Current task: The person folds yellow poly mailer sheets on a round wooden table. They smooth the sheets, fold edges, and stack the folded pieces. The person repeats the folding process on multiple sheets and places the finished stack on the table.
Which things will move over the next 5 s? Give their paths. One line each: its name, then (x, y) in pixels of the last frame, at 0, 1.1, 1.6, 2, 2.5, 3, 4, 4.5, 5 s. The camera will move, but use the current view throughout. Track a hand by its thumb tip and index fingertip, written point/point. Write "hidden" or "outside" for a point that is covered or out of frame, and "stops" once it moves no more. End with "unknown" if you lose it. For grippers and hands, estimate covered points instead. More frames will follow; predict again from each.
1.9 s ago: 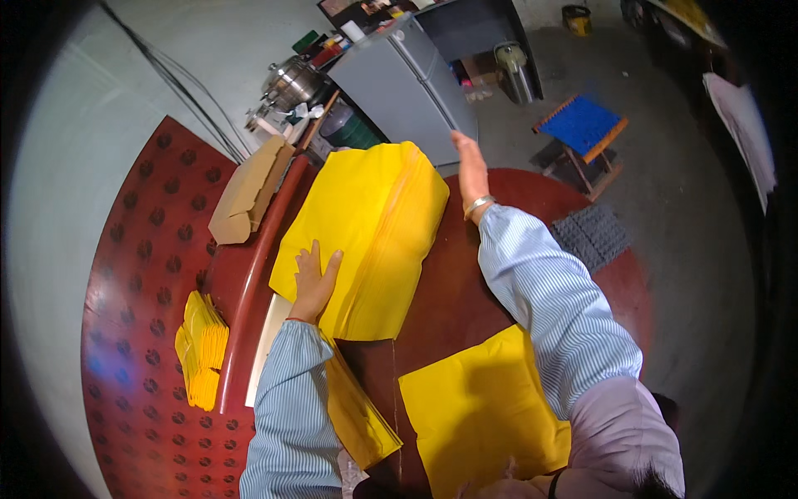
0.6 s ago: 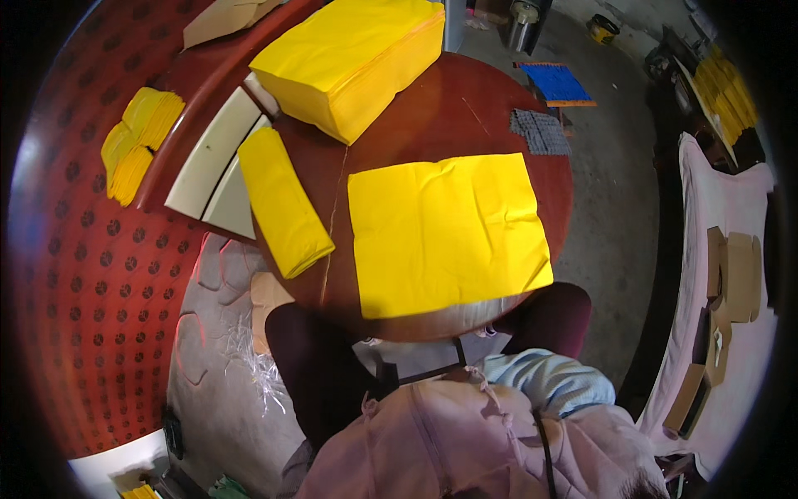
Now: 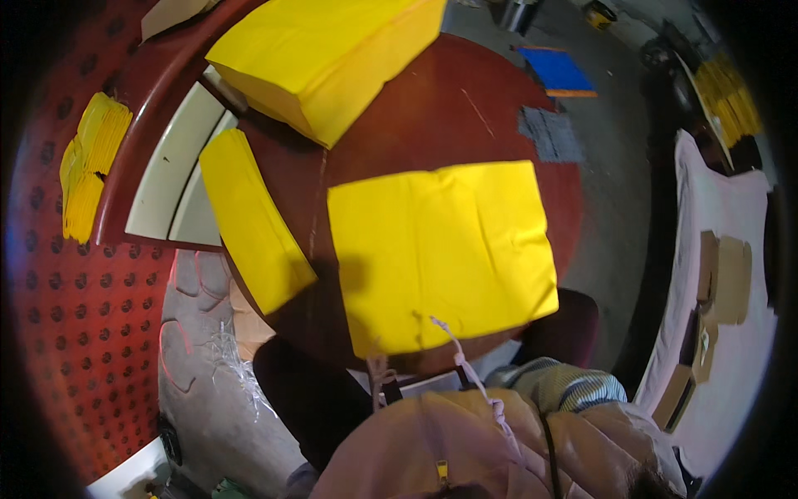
flat thin pile of yellow sheets: (443, 257) (442, 246) (443, 250) (442, 252) (442, 252) (442, 252) (443, 243) (447, 238) (454, 225)
left hand: (314, 408)/(317, 411) (435, 264)/(405, 222) (439, 267)/(411, 222) (443, 265)/(411, 222) (338, 281)/(338, 233) (372, 307)/(387, 283) (368, 343)/(376, 309) (338, 299)/(358, 270) (331, 249)/(351, 213)
right hand: (445, 391)/(444, 385) (489, 269)/(511, 230) (426, 256)/(437, 211) (477, 209)/(490, 171) (623, 240)/(627, 212) (561, 286)/(565, 263) (541, 287)/(557, 260) (517, 318)/(543, 285) (494, 340)/(527, 306)

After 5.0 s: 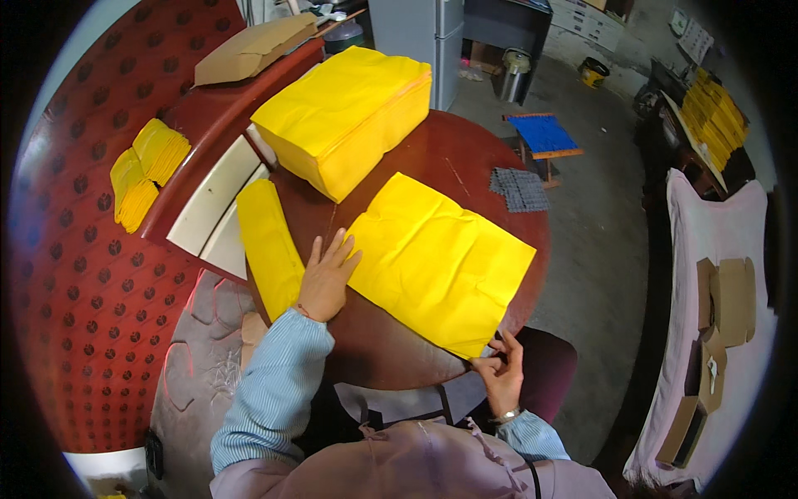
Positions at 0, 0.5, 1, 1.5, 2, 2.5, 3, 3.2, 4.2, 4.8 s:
left hand: (340, 276)/(358, 250) (407, 287)/(410, 263) (439, 267)/(420, 232) (440, 271)/(418, 235) (439, 264)/(421, 231) (451, 343)/(467, 327) (456, 353)/(466, 334) (457, 348)/(465, 333) (457, 336)/(460, 328) (458, 338)/(461, 327)
right hand: (473, 362)/(503, 333) (461, 399)/(464, 404) (534, 220)/(536, 208) (516, 221)/(522, 194) (491, 351)/(487, 334) (488, 351)/(483, 340) (484, 345)/(485, 337) stops

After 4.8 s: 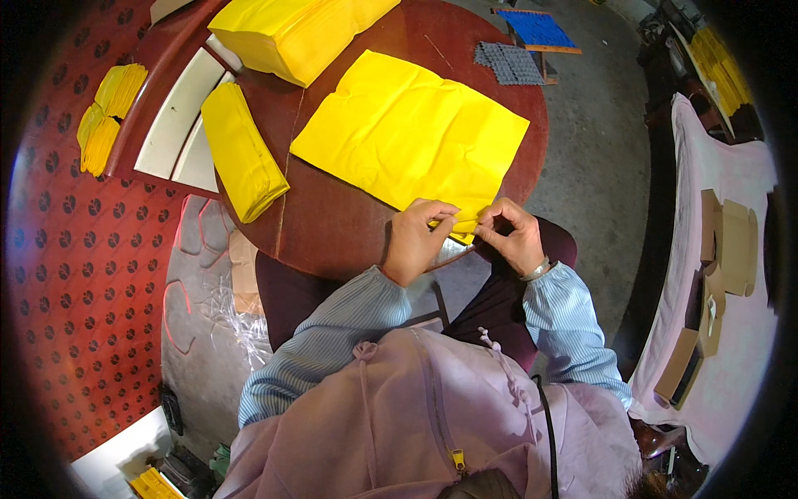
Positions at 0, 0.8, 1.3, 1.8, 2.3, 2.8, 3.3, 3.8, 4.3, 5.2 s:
right hand: (477, 229)/(481, 223) (472, 227)/(475, 221) (478, 230)/(479, 222) (480, 227)/(481, 223) (505, 86)/(511, 74) (485, 240)/(485, 229) (478, 234)/(478, 225) (472, 229)/(476, 221) stops

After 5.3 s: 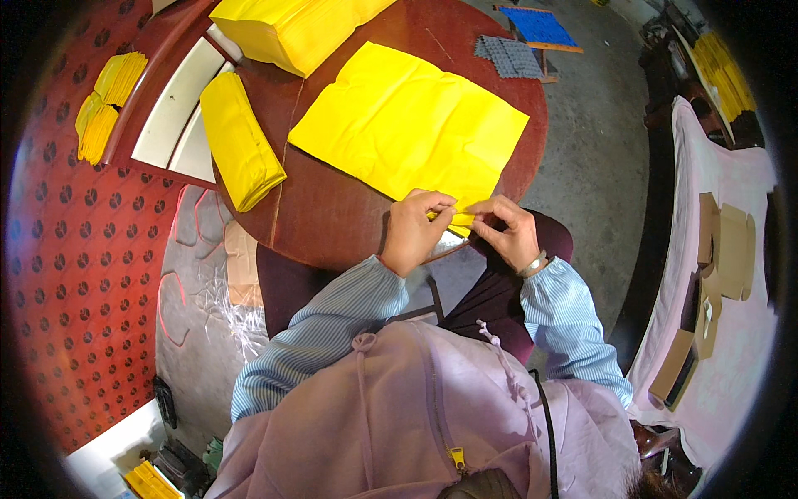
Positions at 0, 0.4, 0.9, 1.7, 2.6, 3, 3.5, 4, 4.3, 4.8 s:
right hand: (471, 222)/(474, 209) (470, 221)/(473, 212) (471, 221)/(475, 213) (473, 219)/(474, 216) (509, 75)/(515, 60) (480, 222)/(473, 184) (468, 199)/(466, 182) (477, 225)/(474, 212) (472, 222)/(474, 213) (471, 216)/(472, 208)

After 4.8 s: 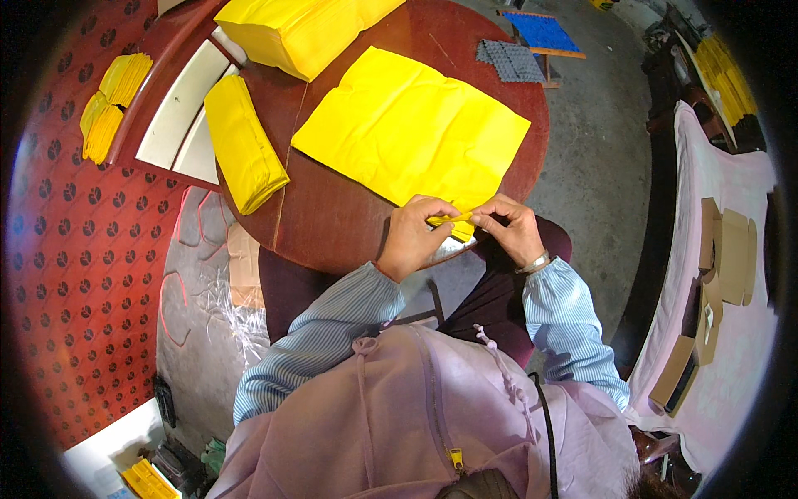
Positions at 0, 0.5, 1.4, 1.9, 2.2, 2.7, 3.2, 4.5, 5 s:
right hand: (472, 222)/(474, 214) (470, 224)/(473, 217) (473, 226)/(477, 218) (471, 226)/(475, 219) (470, 225)/(475, 219) (473, 227)/(475, 217) (470, 226)/(474, 219) (520, 95)/(522, 84) (514, 119)/(512, 108)

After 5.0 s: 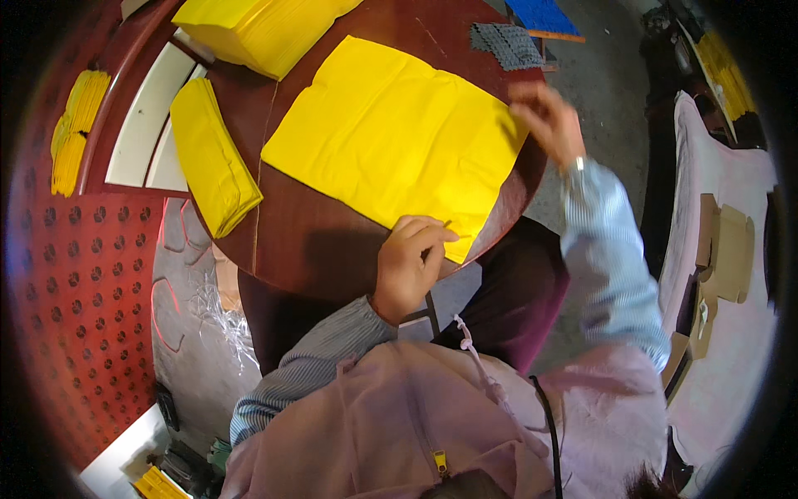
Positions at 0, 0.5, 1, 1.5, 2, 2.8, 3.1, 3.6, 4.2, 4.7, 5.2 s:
left hand: (438, 240)/(448, 238) (438, 232)/(448, 226) (438, 233)/(448, 227) (440, 235)/(447, 228) (444, 239)/(448, 230) (441, 234)/(446, 224) (444, 233)/(442, 223) (441, 234)/(446, 228) (440, 233)/(442, 227) (443, 240)/(448, 220) (442, 235)/(441, 213)
right hand: (513, 117)/(511, 104) (477, 247)/(468, 235) (478, 248)/(467, 237) (468, 240)/(470, 232) (465, 240)/(470, 231) (467, 240)/(471, 231) (468, 240)/(472, 231) (467, 239)/(471, 230) (468, 240)/(472, 232) (466, 241)/(472, 234) (470, 243)/(481, 233)

